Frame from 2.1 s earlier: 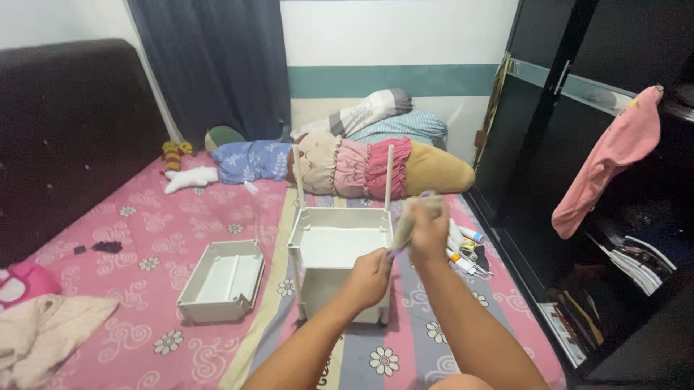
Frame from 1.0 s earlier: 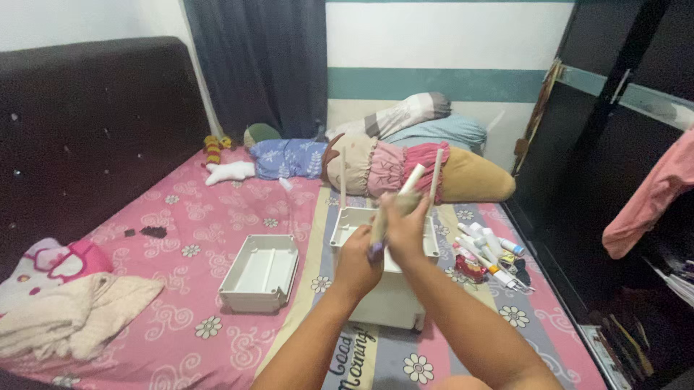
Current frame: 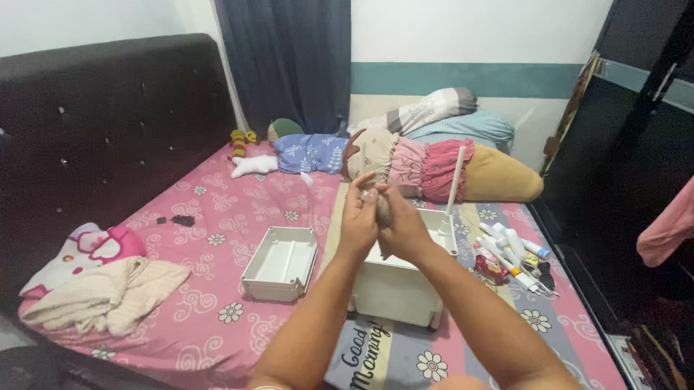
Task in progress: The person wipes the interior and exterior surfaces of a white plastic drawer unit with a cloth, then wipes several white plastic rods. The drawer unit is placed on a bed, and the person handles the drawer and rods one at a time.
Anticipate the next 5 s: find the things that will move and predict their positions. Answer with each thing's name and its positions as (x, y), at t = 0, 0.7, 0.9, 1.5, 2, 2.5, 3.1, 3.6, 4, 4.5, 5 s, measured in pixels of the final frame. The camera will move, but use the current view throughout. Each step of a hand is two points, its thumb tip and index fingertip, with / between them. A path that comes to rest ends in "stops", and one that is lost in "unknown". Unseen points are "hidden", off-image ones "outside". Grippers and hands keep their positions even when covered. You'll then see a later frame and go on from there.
multicolored wiping cloth: (383, 210) (421, 240) (433, 247) (442, 259) (446, 230) (411, 222) (246, 225) (257, 223) (319, 197) (395, 228) (413, 213)
white plastic rod: (371, 197) (409, 237) (400, 234) (430, 232) (435, 227) (435, 217) (300, 233) (298, 257) (262, 265) stops
left hand: (372, 191)/(374, 175) (370, 234)/(374, 233) (406, 244)/(386, 219) (434, 258)/(449, 210) (433, 242)/(433, 220) (406, 236)/(405, 213) (250, 222)/(241, 226) (262, 227)/(257, 227) (322, 218)/(314, 208) (378, 226)/(371, 212) (362, 210)/(358, 199)
right hand: (378, 214)/(379, 191) (405, 230)/(416, 222) (421, 222)/(437, 221) (438, 233)/(439, 217) (465, 230)/(468, 231) (452, 222)/(459, 220) (301, 245)/(301, 247) (295, 241)/(292, 249) (324, 211)/(326, 206) (429, 213)/(443, 200) (383, 203)/(390, 195)

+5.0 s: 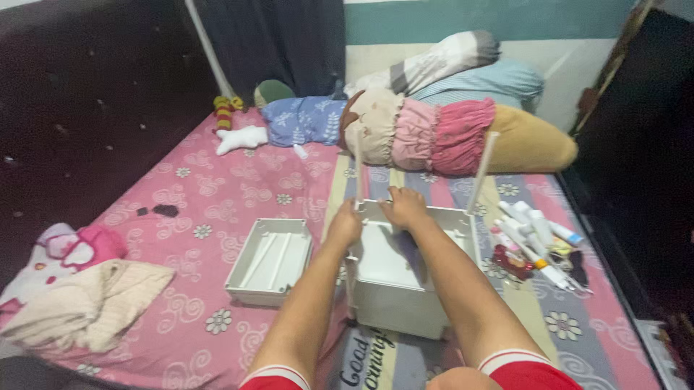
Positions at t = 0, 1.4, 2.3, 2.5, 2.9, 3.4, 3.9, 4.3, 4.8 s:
multicolored wiping cloth: (406, 241) (406, 241) (406, 241) (406, 241) (406, 241) (406, 241) (406, 241) (400, 269) (541, 318)
white plastic rod: (359, 166) (347, 177) (346, 185) (337, 181) (335, 184) (351, 173) (373, 191) (365, 207) (515, 282)
left hand: (355, 212)/(350, 197) (352, 184)/(358, 193) (351, 185)/(357, 197) (349, 185)/(353, 193) (344, 184)/(352, 197) (356, 197)/(354, 199) (367, 215)/(365, 210) (364, 231)/(362, 225) (475, 317)/(480, 286)
right hand: (380, 203)/(390, 191) (367, 214)/(376, 211) (365, 217)/(374, 215) (363, 219)/(374, 217) (364, 219)/(376, 215) (368, 215)/(376, 208) (391, 252)/(410, 214) (406, 256)/(407, 240) (496, 253)/(519, 235)

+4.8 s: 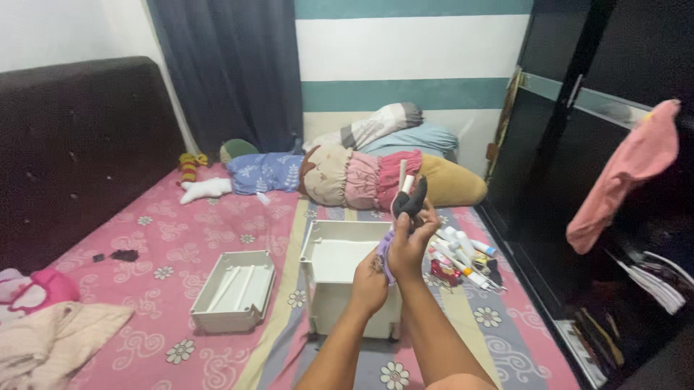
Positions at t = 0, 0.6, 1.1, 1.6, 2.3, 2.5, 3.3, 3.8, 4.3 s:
multicolored wiping cloth: (403, 214) (379, 225) (389, 230) (416, 210) (418, 205) (388, 221) (438, 187) (395, 222) (427, 203)
white plastic rod: (399, 211) (393, 211) (407, 218) (412, 235) (423, 221) (413, 209) (418, 215) (433, 210) (419, 218)
left hand: (393, 261)/(395, 242) (382, 250)/(393, 247) (389, 260)/(392, 261) (394, 261)/(398, 252) (398, 252)/(401, 242) (391, 248)/(397, 245) (397, 243)/(398, 231) (399, 242)/(404, 247) (396, 241)/(406, 238)
right hand: (400, 216)/(412, 205) (383, 253)/(380, 235) (387, 242)/(377, 241) (410, 223)/(414, 215) (404, 213)/(414, 210) (390, 250)/(406, 252) (425, 194)/(430, 196) (394, 239)/(406, 239) (410, 197)/(432, 205)

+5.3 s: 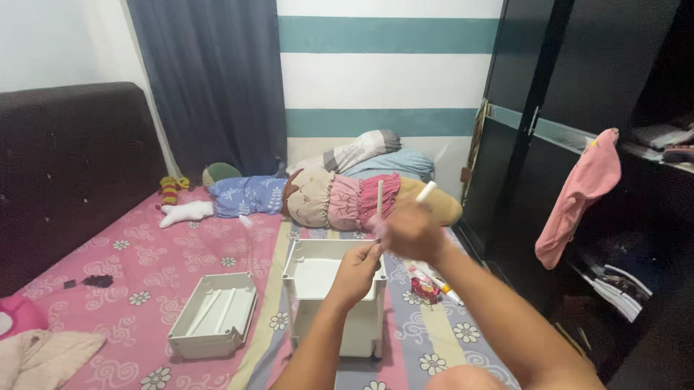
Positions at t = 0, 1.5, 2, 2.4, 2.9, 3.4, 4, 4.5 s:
multicolored wiping cloth: (384, 225) (412, 201) (397, 206) (382, 221) (391, 227) (407, 206) (406, 217) (373, 235)
white plastic rod: (403, 219) (395, 231) (394, 227) (387, 218) (394, 226) (395, 225) (370, 228) (368, 234)
left hand: (380, 246)/(383, 260) (379, 257)/(383, 252) (376, 258)/(386, 260) (375, 257)/(373, 245) (376, 266)/(375, 251) (378, 259)/(382, 249) (305, 197)/(314, 222) (313, 219)/(321, 244)
right hand: (376, 223)/(386, 229) (411, 197)/(398, 204) (395, 211)/(388, 217) (385, 214)/(382, 215) (395, 218)/(383, 225) (404, 206)/(398, 205) (403, 220)/(402, 219) (354, 238)/(370, 243)

